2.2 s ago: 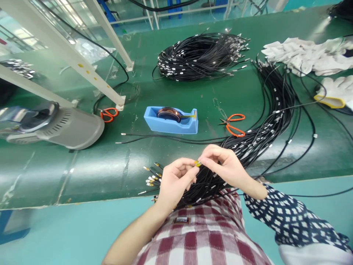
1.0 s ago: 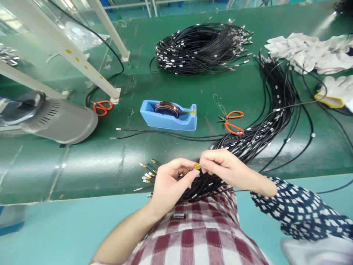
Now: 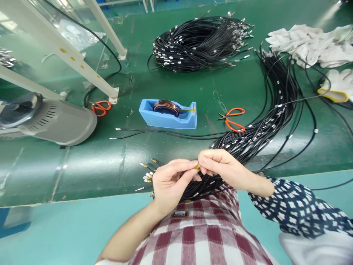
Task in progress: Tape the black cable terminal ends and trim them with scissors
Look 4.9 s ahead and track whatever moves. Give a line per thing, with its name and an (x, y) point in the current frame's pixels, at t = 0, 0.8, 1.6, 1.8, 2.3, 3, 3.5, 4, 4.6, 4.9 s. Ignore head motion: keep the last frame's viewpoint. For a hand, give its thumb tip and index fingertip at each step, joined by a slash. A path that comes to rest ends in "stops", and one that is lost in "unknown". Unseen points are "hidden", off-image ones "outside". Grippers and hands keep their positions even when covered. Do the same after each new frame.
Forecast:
black cable with metal terminal: (197, 167) (198, 168) (197, 166) (191, 168) (192, 164) (125, 174) (118, 177) (120, 176) (121, 181) (126, 175)
left hand: (195, 171)/(199, 164) (192, 178)/(203, 177) (200, 168)/(198, 180) (197, 167)/(193, 180) (192, 163)/(194, 171) (99, 168)/(106, 162) (105, 182)/(109, 178) (102, 176)/(110, 182) (105, 179)/(112, 189) (111, 179)/(118, 188)
right hand: (198, 160)/(207, 176) (195, 162)/(209, 174) (197, 162)/(206, 175) (196, 159)/(209, 170) (195, 159)/(199, 169) (182, 176)/(182, 177) (118, 182)/(129, 190) (119, 180)/(131, 191) (114, 184)/(128, 195) (118, 182)/(133, 194)

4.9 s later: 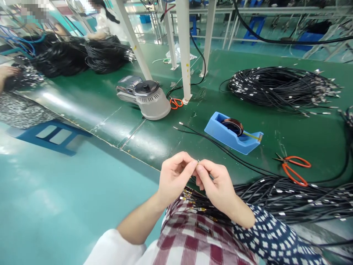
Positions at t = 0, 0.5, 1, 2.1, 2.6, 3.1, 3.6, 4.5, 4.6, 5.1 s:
black cable with metal terminal: (197, 163) (198, 166) (196, 173) (216, 171) (218, 171) (189, 165) (188, 164) hidden hidden hidden
black cable with metal terminal: (212, 141) (212, 141) (212, 141) (212, 141) (212, 141) (212, 141) (226, 158) (234, 176) (234, 179) (234, 183)
left hand: (197, 161)/(196, 170) (198, 155)/(195, 165) (216, 132)/(231, 153) (215, 164)/(212, 175) (219, 167)/(213, 177) (183, 157)/(178, 164) (224, 164)/(220, 164) (255, 187)/(246, 197) (256, 189)/(247, 199) (250, 191)/(242, 201)
right hand: (196, 165)/(197, 181) (201, 166)/(197, 178) (198, 173)/(195, 186) (216, 174)/(216, 187) (218, 173)/(217, 187) (239, 159)/(239, 160) (239, 161)/(237, 162) (261, 175)/(255, 176) (256, 174)/(250, 176) (255, 169)/(250, 174)

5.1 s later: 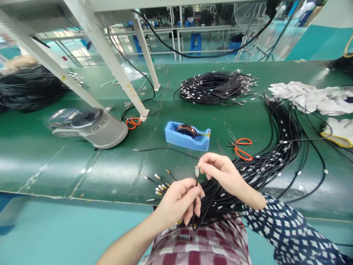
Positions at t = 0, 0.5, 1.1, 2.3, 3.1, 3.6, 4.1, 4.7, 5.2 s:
orange-handled scissors: (240, 148) (240, 148) (242, 144) (245, 205) (244, 208) (244, 210) (239, 210) stops
black cable with metal terminal: (197, 182) (209, 181) (211, 189) (211, 201) (211, 204) (212, 206) (211, 208) (211, 211) (212, 211)
left hand: (202, 185)/(202, 196) (209, 182)/(212, 191) (202, 189)/(209, 189) (199, 205)/(212, 196) (201, 210)/(215, 198) (200, 210)/(211, 201) (200, 210)/(209, 204) stops
right hand: (199, 164)/(198, 170) (223, 159)/(220, 156) (239, 148)/(240, 146) (246, 199)/(260, 202) (245, 206)/(260, 206) (246, 206)/(259, 203) (240, 217)/(254, 203) (239, 232)/(247, 226) (243, 216)/(254, 207)

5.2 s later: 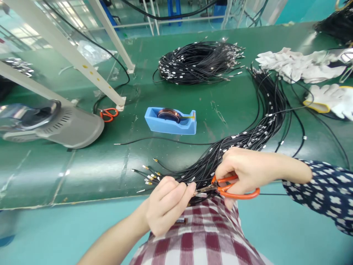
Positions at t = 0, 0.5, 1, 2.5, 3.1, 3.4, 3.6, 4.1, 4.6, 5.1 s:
orange-handled scissors: (227, 188) (225, 188) (218, 161) (225, 180) (227, 134) (227, 125) (227, 127) (220, 128) stops
black cable with metal terminal: (197, 194) (197, 193) (199, 173) (191, 179) (182, 175) (157, 178) (171, 207) (186, 197) (189, 197) (191, 199)
left hand: (185, 196)/(195, 189) (186, 195)/(196, 187) (195, 177)/(200, 175) (198, 179)/(199, 183) (187, 175)/(190, 178) (151, 181)/(162, 173) (154, 174)/(166, 178) (184, 164)/(188, 168) (190, 166)/(193, 171) (193, 168)/(195, 173)
right hand: (230, 191)/(240, 182) (222, 195)/(240, 188) (200, 178)/(207, 171) (221, 178)/(235, 177) (218, 139)/(228, 141) (228, 130)/(229, 125) (226, 128)/(226, 122) (209, 118)/(211, 117) (189, 118)/(191, 120) (196, 118)/(199, 120)

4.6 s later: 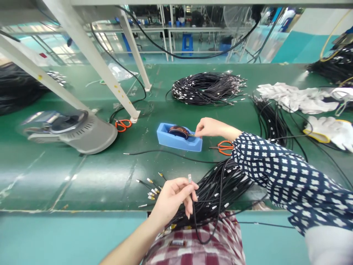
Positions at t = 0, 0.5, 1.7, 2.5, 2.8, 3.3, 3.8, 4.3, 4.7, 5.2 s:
black cable with metal terminal: (195, 217) (197, 219) (183, 169) (176, 160) (177, 159) (176, 159) (177, 159) (177, 159) (176, 158) (185, 171)
small piece of amber tape: hidden (200, 136) (200, 135) (201, 134) (200, 135) (200, 135) (201, 136) (201, 136) (201, 136) (212, 146)
left hand: (197, 184)/(199, 190) (200, 186)/(201, 192) (193, 151)/(193, 155) (200, 134)/(195, 137) (199, 134)/(196, 137) (199, 134)/(195, 137) (200, 134)/(195, 138) (200, 134)/(195, 138) (200, 134)/(195, 138) (202, 142)/(198, 140)
right hand: (196, 136)/(198, 138) (203, 137)/(205, 139) (204, 136)/(204, 138) (202, 135)/(204, 138) (202, 135)/(204, 138) (204, 136)/(204, 136) (203, 135)/(204, 138) (204, 136)/(204, 139) (206, 136)/(205, 138) (212, 144)/(211, 148)

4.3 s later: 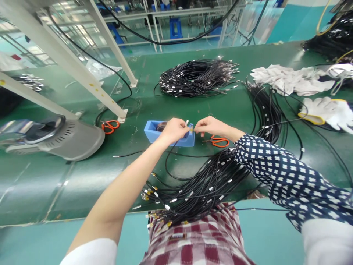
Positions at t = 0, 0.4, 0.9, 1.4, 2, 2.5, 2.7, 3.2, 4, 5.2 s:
black cable with metal terminal: (168, 157) (167, 155) (174, 169) (183, 187) (183, 193) (184, 194) (183, 195) (181, 190) (169, 181) (174, 185)
small piece of amber tape: (191, 130) (192, 130) (202, 140) (187, 169) (184, 172) (184, 173) (183, 173) (182, 173) (174, 168) (174, 167)
left hand: (191, 129)/(186, 133) (190, 129)/(186, 133) (191, 137)/(186, 135) (185, 174)/(184, 163) (184, 177)/(186, 166) (184, 179)/(186, 166) (184, 180)/(185, 167) (183, 175)/(182, 172) (172, 165)/(170, 168) (174, 167)/(177, 178)
right hand: (195, 130)/(196, 133) (197, 130)/(197, 132) (202, 138)/(202, 143) (186, 172)/(191, 174) (184, 173)/(188, 176) (184, 173)/(188, 177) (184, 174)/(188, 177) (184, 176)/(187, 178) (174, 169)/(176, 170) (172, 167)/(179, 169)

